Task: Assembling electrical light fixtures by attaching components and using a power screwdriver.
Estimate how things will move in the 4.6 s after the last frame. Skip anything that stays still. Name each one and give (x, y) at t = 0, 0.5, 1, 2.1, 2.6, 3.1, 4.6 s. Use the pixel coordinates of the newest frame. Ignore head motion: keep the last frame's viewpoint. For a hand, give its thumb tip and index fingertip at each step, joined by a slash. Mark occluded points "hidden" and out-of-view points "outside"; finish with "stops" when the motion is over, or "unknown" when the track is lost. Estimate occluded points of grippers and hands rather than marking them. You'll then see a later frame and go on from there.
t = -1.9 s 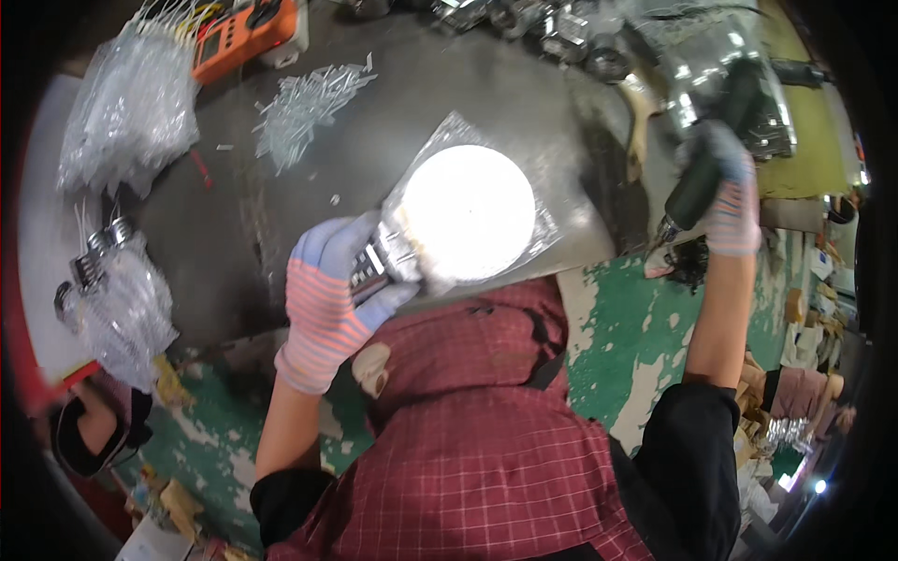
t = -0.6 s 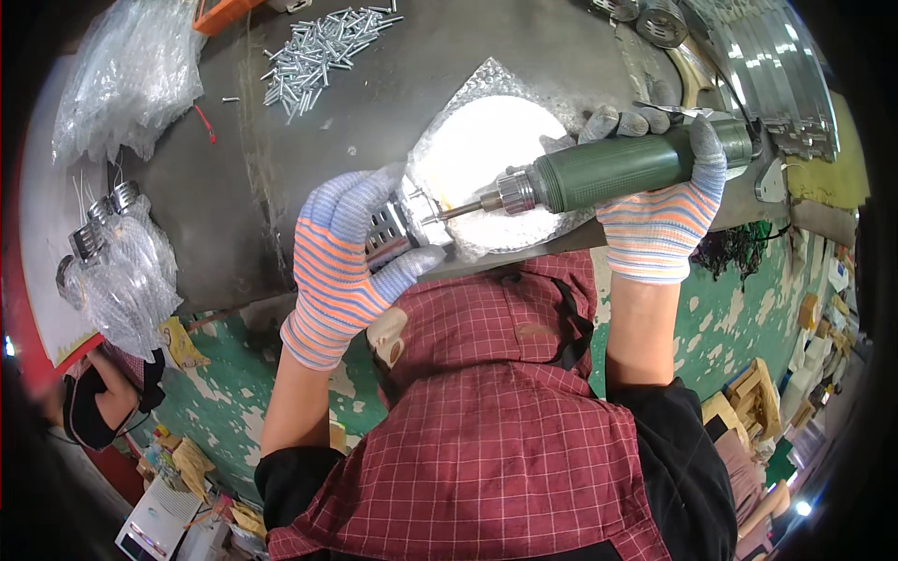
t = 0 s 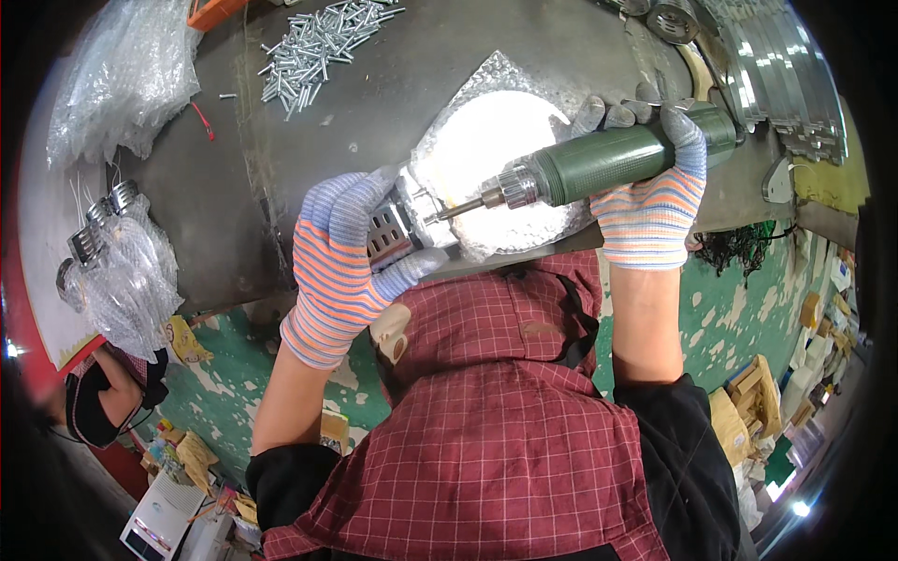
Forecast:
green power screwdriver: (610, 160) (604, 161) (613, 140) (606, 131) (630, 143) (609, 131) (614, 159)
right hand: (670, 110)/(656, 103) (662, 109)/(651, 103) (674, 96)/(659, 80) (673, 87)/(655, 72) (723, 110)/(700, 81) (657, 77)/(640, 70) (670, 113)/(654, 103)

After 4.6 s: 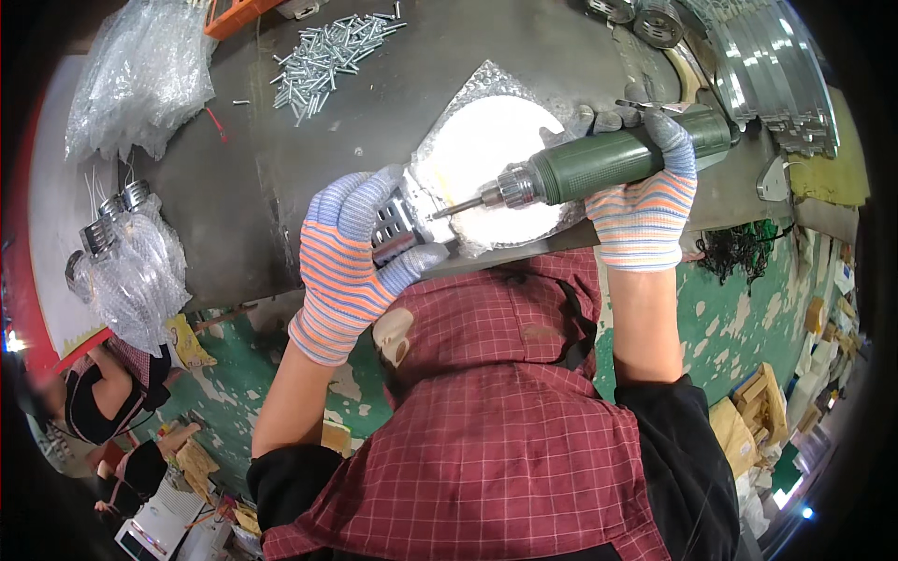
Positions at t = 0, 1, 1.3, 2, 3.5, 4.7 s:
green power screwdriver: (606, 160) (596, 156) (675, 206) (660, 198) (610, 149) (681, 159)
bubble-wrapped round light fixture: (484, 168) (485, 168) (496, 171) (506, 167) stops
left hand: (436, 254)/(397, 175) (440, 252)/(402, 174) (420, 254)/(399, 175) (293, 248)/(303, 247) (445, 254)/(397, 175) (414, 256)/(378, 187)
right hand: (657, 113)/(642, 105) (640, 109)/(627, 99) (772, 162)/(725, 112) (750, 158)/(687, 103) (657, 99)/(648, 93) (720, 111)/(688, 90)

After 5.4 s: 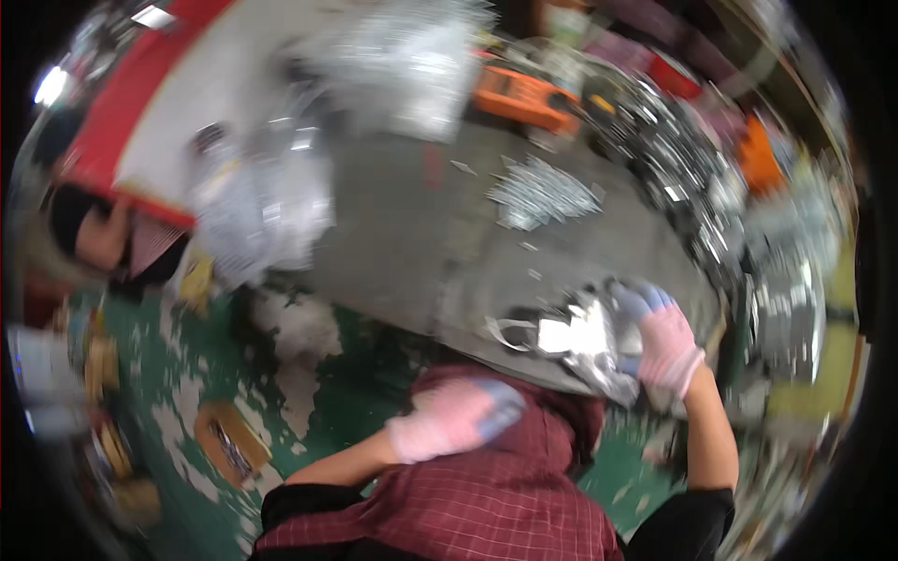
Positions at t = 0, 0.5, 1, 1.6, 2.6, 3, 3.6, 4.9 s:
bubble-wrapped round light fixture: (596, 341) (582, 356) (237, 217) (248, 206) (247, 212) (251, 212) (257, 215) (247, 202)
stack of bubble-wrapped light fixtures: (260, 196) (260, 196) (260, 196) (260, 196) (260, 196) (240, 210) (254, 204) (256, 191)
left hand: (510, 413)/(513, 394) (543, 400)/(542, 340) (203, 251)/(204, 226) (218, 219)/(205, 206) (251, 235)/(213, 207) (265, 255)/(215, 214) (297, 262)/(227, 241) (250, 247)/(216, 229)
right hand: (608, 359)/(614, 290) (574, 337)/(574, 289) (252, 187)/(281, 143) (267, 180)/(304, 108) (491, 342)/(489, 305) (531, 340)/(532, 308) (322, 273)/(334, 177) (279, 212)/(307, 168)

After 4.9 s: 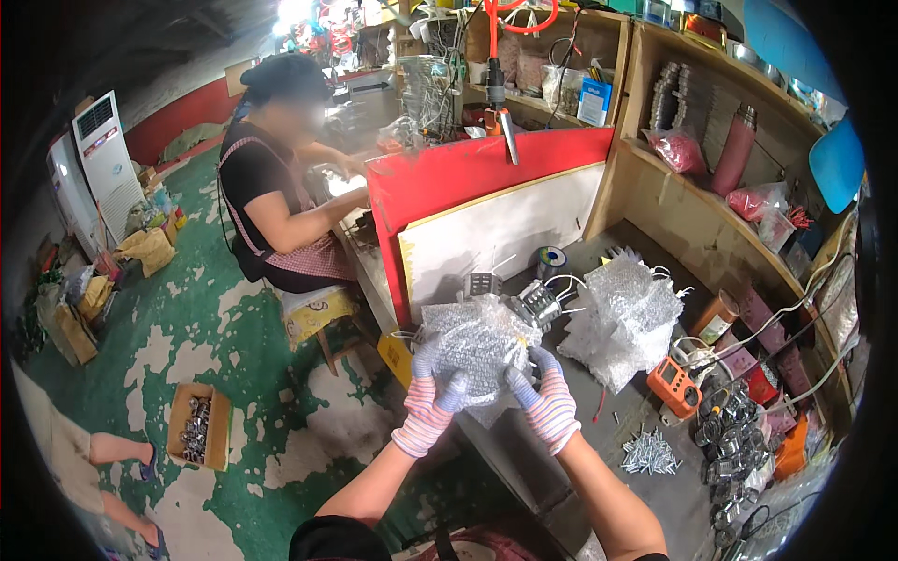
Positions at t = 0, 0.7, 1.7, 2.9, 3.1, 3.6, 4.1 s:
left hand: (464, 380)/(436, 339) (445, 364)/(437, 357) (456, 358)/(444, 348) (448, 350)/(457, 332) (445, 352)/(455, 334) (419, 356)/(445, 343) (429, 357)/(454, 341)
right hand: (508, 375)/(529, 353) (512, 368)/(528, 350) (508, 358)/(524, 347) (510, 373)/(526, 357) (522, 395)/(527, 383) (521, 421)/(526, 406) (545, 320)/(538, 315)

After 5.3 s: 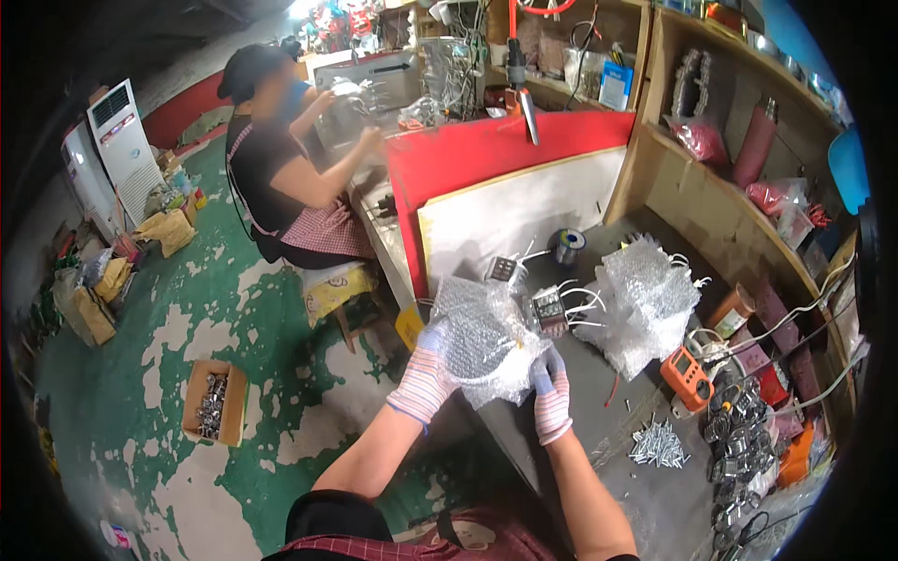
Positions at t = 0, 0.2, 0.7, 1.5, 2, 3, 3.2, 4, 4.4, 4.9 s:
bubble-wrapped round light fixture: (488, 337) (484, 334) (482, 328) (476, 324) (498, 330) (621, 537) (631, 545) (622, 549) (626, 541) (617, 511)
stack of bubble-wrapped light fixtures: (487, 325) (482, 323) (484, 318) (480, 318) (514, 324) (628, 522) (638, 532) (632, 536) (649, 524) (639, 524)
left hand: (449, 313)/(473, 304) (447, 311)/(469, 303) (450, 309)/(470, 302) (442, 330)/(434, 316) (463, 327)/(449, 303) (600, 543)/(608, 504) (610, 547)/(614, 508) (592, 550)/(606, 513) (595, 542)/(613, 508) (572, 500)/(581, 469)
right hand: (536, 364)/(544, 345) (530, 363)/(541, 345) (520, 355)/(542, 332) (507, 346)/(540, 330) (520, 343)/(525, 326) (635, 552)/(656, 537) (644, 557)/(661, 545) outside/(692, 552) (676, 541)/(692, 526) (686, 523)/(696, 496)

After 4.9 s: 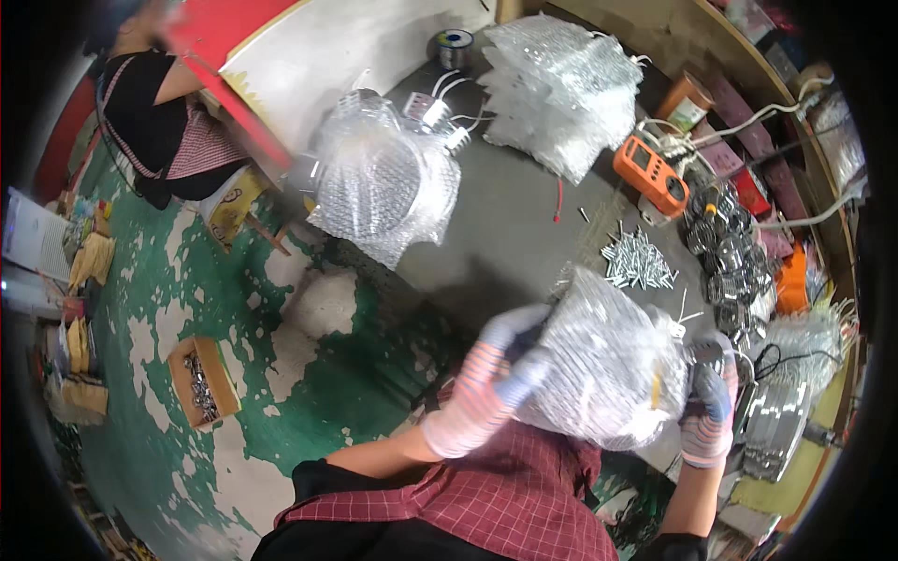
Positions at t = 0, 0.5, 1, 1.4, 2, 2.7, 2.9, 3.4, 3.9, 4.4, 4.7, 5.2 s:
bubble-wrapped round light fixture: (610, 365) (364, 173) (374, 171) (375, 172) (375, 176) (400, 176) (410, 183) (505, 244) (547, 308) (537, 299) stops
bubble-wrapped round light fixture: (382, 180) hidden hidden hidden hidden (403, 156) (411, 164) (495, 217) (533, 281) stops
bubble-wrapped round light fixture: (365, 182) (365, 182) (365, 182) (365, 182) (365, 182) (365, 182) (365, 182) (381, 195) (376, 196) (375, 206) (375, 210) (337, 319)
bubble-wrapped round light fixture: hidden hidden hidden hidden hidden hidden hidden (408, 164) (408, 164) (408, 164) (418, 179) (434, 284)
left hand: (547, 362)/(545, 314) (316, 189)/(303, 175) (333, 196)/(315, 178) (338, 192)/(317, 176) (327, 194)/(324, 178) (351, 203)/(342, 171) (361, 219)/(343, 189) (358, 215)/(339, 206) (347, 205)/(354, 195) (345, 223)/(333, 193) (342, 235)/(335, 202) (294, 327)/(316, 295)
right hand: (702, 373)/(703, 331) (440, 142)/(441, 139) (448, 146)/(459, 132) (449, 158)/(457, 130) (430, 159)/(426, 153) (469, 156)/(465, 149) (486, 158)/(472, 151) (587, 226)/(563, 209) (623, 301)/(608, 288) (536, 231)/(537, 197) (428, 129)/(447, 122) (494, 284)/(528, 285)

